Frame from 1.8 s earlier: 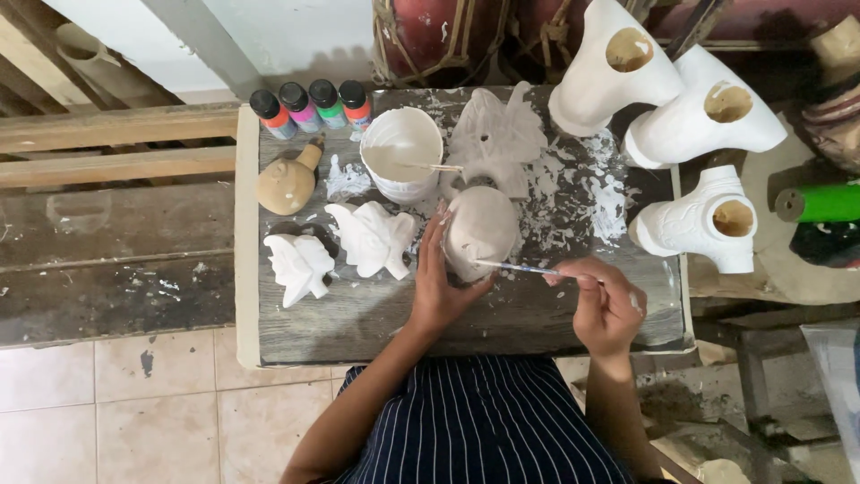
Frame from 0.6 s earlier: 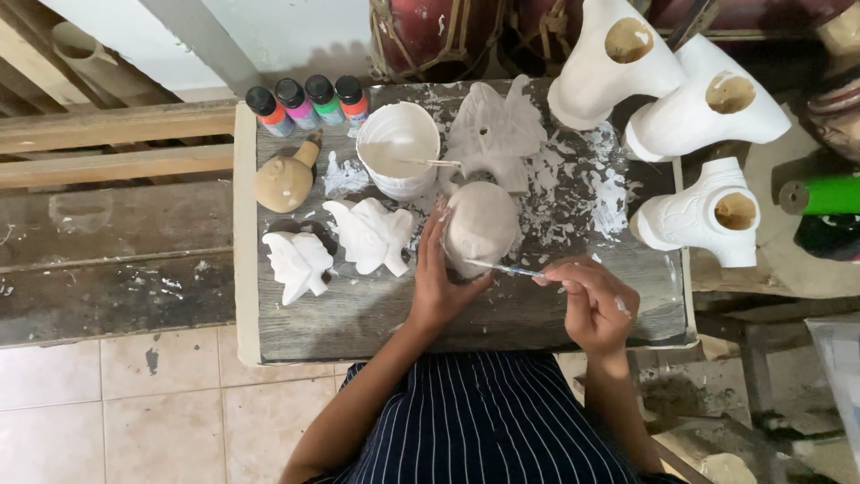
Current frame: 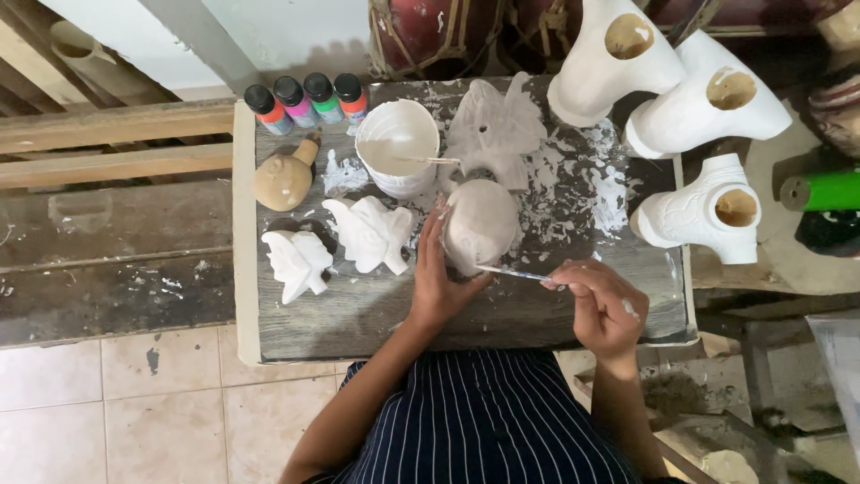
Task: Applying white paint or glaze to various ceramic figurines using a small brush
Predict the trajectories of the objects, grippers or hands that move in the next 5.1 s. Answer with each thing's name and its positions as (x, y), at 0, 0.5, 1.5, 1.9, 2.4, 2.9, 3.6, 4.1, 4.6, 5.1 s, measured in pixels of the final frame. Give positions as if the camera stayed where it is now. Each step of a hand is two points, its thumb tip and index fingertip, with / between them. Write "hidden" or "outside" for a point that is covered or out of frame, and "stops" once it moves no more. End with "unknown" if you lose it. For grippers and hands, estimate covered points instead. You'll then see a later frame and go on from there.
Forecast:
thin blue paintbrush: (532, 276) (541, 276) (531, 270) (531, 280) (520, 270) (517, 267) (543, 270) (517, 144) (396, 141) (562, 193)
right hand: (572, 276)/(555, 279) (589, 279)/(570, 280) (583, 279)/(562, 276) (568, 280)/(551, 281) (567, 278)/(548, 275) (564, 278)/(546, 273) (597, 275)/(578, 276) (592, 149)/(575, 140) (394, 141)/(388, 149) (658, 183)/(642, 181)

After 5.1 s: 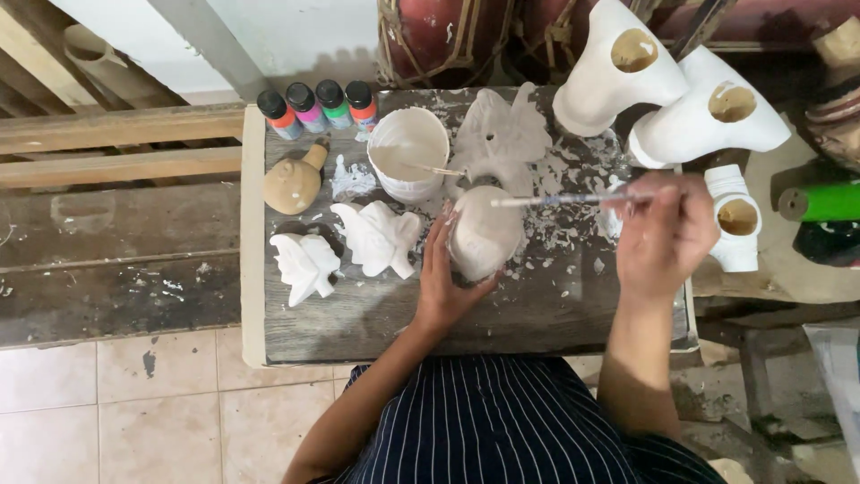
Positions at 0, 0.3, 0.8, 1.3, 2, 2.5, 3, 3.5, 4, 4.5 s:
thin blue paintbrush: (570, 199) (558, 258) (554, 272) (546, 272) (539, 277) (537, 281) (543, 277) (555, 271) (557, 259) (552, 256)
right hand: (664, 190)/(648, 188) (630, 258)/(605, 264) (608, 271)/(588, 272) (598, 277)/(579, 277) (578, 278)/(562, 279) (575, 276)/(556, 279) (585, 275)/(568, 280) (613, 275)/(593, 277) (626, 275)/(601, 269) (622, 269)/(596, 265)

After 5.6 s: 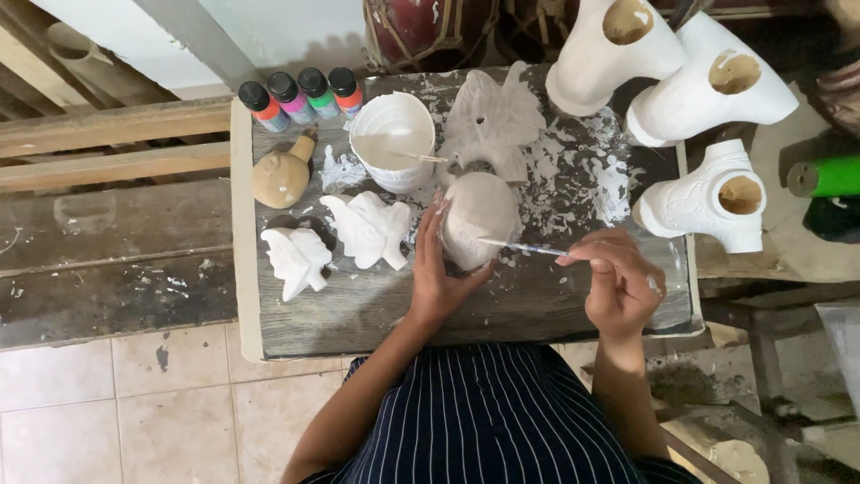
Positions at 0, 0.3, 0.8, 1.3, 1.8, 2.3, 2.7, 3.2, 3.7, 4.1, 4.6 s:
thin blue paintbrush: (535, 249) (530, 242) (523, 248) (517, 253) (514, 255) (516, 248) (535, 267) (546, 259) (549, 250) (547, 257) (540, 265)
right hand: (595, 252)/(573, 253) (593, 252)/(571, 253) (577, 252)/(558, 251) (565, 254)/(547, 256) (557, 256)/(539, 258) (571, 255)/(549, 255) (573, 262)/(557, 269) (605, 263)/(584, 261) (618, 257)/(595, 258) (604, 258)/(583, 261) (582, 260)/(565, 265)

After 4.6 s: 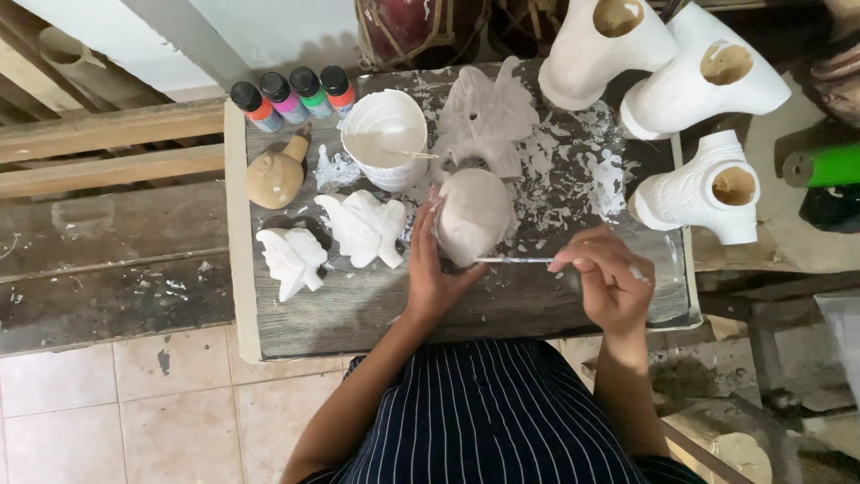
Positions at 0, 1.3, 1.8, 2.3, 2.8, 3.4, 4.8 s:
thin blue paintbrush: (533, 261) (512, 254) (508, 260) (508, 250) (517, 253) (508, 253) (496, 255)
right hand: (575, 254)/(559, 260) (553, 251)/(536, 251) (536, 252)/(525, 257) (552, 247)/(535, 246) (554, 247)/(534, 248) (543, 251)/(528, 252) (529, 257)/(512, 255)

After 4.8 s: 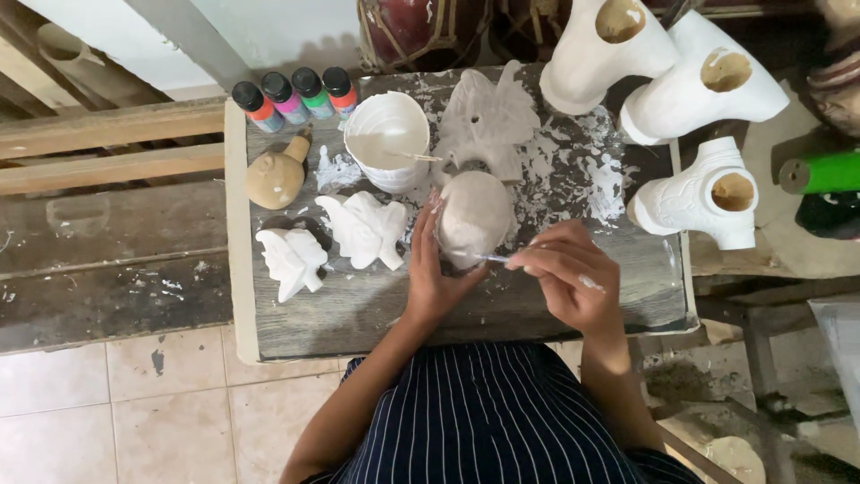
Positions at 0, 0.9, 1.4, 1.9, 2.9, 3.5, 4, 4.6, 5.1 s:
thin blue paintbrush: (499, 258) (511, 234) (523, 233) (525, 244) (532, 264) (542, 258) (545, 259) (548, 246) (544, 250)
right hand: (531, 260)/(514, 258) (560, 247)/(537, 248) (579, 244)/(556, 247) (581, 245)/(555, 248) (584, 260)/(561, 264) (590, 253)/(570, 259) (590, 253)/(573, 259) (605, 239)/(583, 244) (594, 244)/(575, 251)

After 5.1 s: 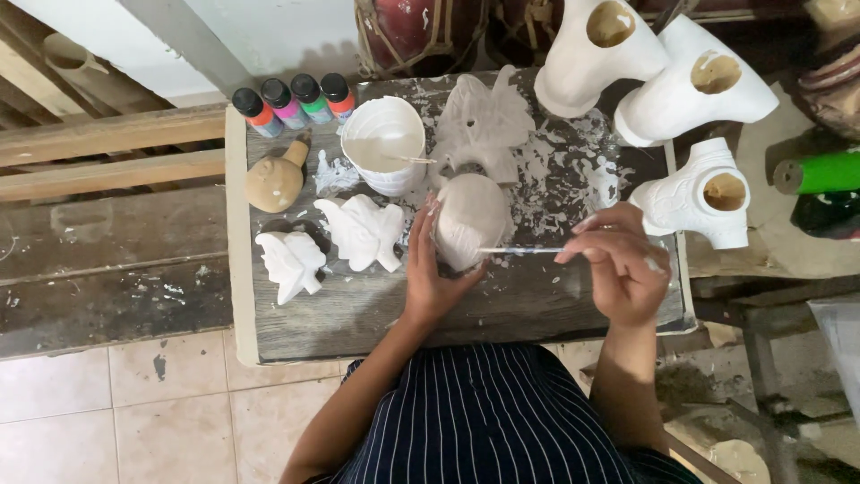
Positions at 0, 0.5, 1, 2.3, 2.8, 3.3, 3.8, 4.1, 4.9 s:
thin blue paintbrush: (539, 250) (547, 237) (541, 232) (511, 236) (502, 251) (512, 226) (619, 222) (642, 237) (727, 302)
rounded ceramic figurine head: (472, 219) (472, 221) (472, 220) (473, 220) (471, 220) (470, 220) (467, 224) (471, 233) (563, 227)
left hand: (487, 258)/(433, 209) (488, 258)/(434, 209) (485, 259)/(433, 210) (487, 259)/(435, 209) (488, 260)/(427, 203) (490, 265)/(419, 205) (483, 262)/(423, 209) (471, 273)/(427, 221) (548, 260)/(532, 217)
right hand: (588, 243)/(569, 251) (607, 242)/(586, 242) (603, 230)/(584, 232) (557, 228)/(534, 237) (542, 242)/(522, 250) (565, 231)/(544, 234) (719, 238)/(689, 240) (742, 254)/(718, 252) (824, 340)/(792, 331)

